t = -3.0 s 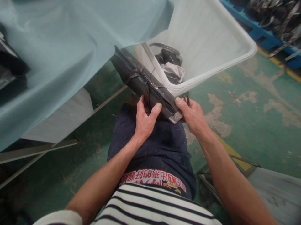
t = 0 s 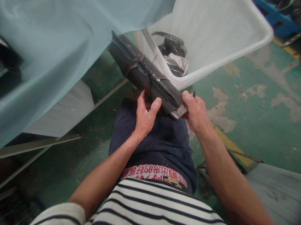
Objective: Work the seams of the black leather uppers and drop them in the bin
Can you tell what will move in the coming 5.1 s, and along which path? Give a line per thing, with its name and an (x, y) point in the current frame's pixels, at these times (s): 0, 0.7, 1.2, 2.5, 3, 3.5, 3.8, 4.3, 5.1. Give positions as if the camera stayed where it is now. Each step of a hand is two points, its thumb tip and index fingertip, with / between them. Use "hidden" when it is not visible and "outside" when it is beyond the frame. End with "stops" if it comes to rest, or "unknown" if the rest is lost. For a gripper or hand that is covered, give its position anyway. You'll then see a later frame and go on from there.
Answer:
small thread snips: (194, 96) (194, 96) (194, 95) (181, 87) (183, 87) (176, 87) (176, 87) (179, 96) (186, 108)
left hand: (159, 98)/(150, 89) (159, 97)/(150, 90) (161, 98)/(152, 89) (153, 91)/(143, 73) (162, 83)/(140, 62) (158, 89)/(141, 65) (156, 89)/(132, 64) (157, 88)/(131, 67) (162, 94)/(133, 74)
right hand: (183, 91)/(184, 106) (182, 91)/(184, 105) (182, 91)/(183, 104) (165, 86)/(169, 92) (167, 89)/(170, 95) (169, 90)/(170, 94) (166, 90)/(168, 92) (165, 99)/(176, 98) (176, 107)/(178, 98)

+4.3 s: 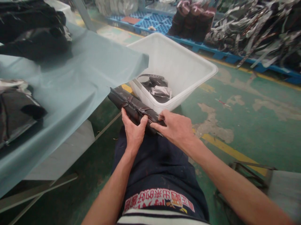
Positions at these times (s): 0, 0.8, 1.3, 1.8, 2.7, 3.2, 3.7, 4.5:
small thread snips: (162, 119) (168, 128) (167, 124) (169, 124) (171, 126) (169, 127) (171, 129) (171, 130)
left hand: (145, 116)/(126, 105) (149, 120)/(127, 109) (149, 119)/(127, 109) (150, 120)/(128, 109) (150, 120)/(128, 109) (149, 120)/(128, 109) (149, 120)/(128, 109) (154, 123)/(133, 105)
right hand: (152, 124)/(160, 121) (161, 128)/(162, 121) (154, 122)/(163, 121) (160, 116)/(163, 122) (162, 123)/(161, 119) (162, 125)/(161, 119) stops

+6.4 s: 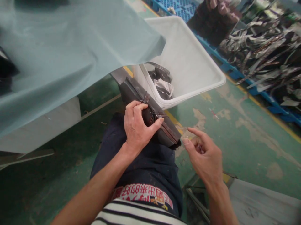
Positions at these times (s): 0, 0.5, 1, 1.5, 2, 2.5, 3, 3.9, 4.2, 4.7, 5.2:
black leather upper with brown straps: (148, 110) (146, 106) (146, 106) (144, 105) (146, 106) (146, 104) (143, 103) (143, 101) (145, 104) (147, 105) (146, 103)
small thread snips: (199, 147) (166, 123) (166, 121) (165, 116) (169, 113) (165, 112) (165, 116) (166, 114) (164, 113) (163, 114) (162, 116)
left hand: (158, 119)/(147, 108) (152, 115)/(145, 105) (149, 117)/(145, 105) (149, 114)/(145, 105) stops
right hand: (182, 138)/(183, 130) (160, 124)/(160, 119) (160, 120)/(161, 118) (158, 117)/(158, 115) (157, 114)/(158, 114) (154, 111)/(158, 114) (158, 115)/(157, 116) (157, 110)/(161, 113) (158, 110)/(160, 112) (159, 117)/(158, 113) (162, 119)/(160, 115)

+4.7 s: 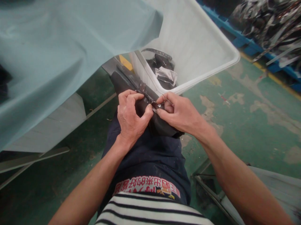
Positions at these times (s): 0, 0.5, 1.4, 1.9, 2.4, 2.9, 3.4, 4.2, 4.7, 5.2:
small thread snips: (162, 106) (161, 109) (168, 98) (169, 97) (171, 101) (172, 103) (162, 107) (161, 106) (162, 105) (163, 102)
right hand: (158, 109)/(157, 105) (161, 112)/(159, 108) (158, 110)/(163, 106) (159, 109)/(163, 107) (158, 107)/(164, 108) (166, 105)/(167, 102) (160, 109)/(159, 110) (159, 107)/(159, 109) (157, 105)/(157, 105) (156, 104)/(155, 104)

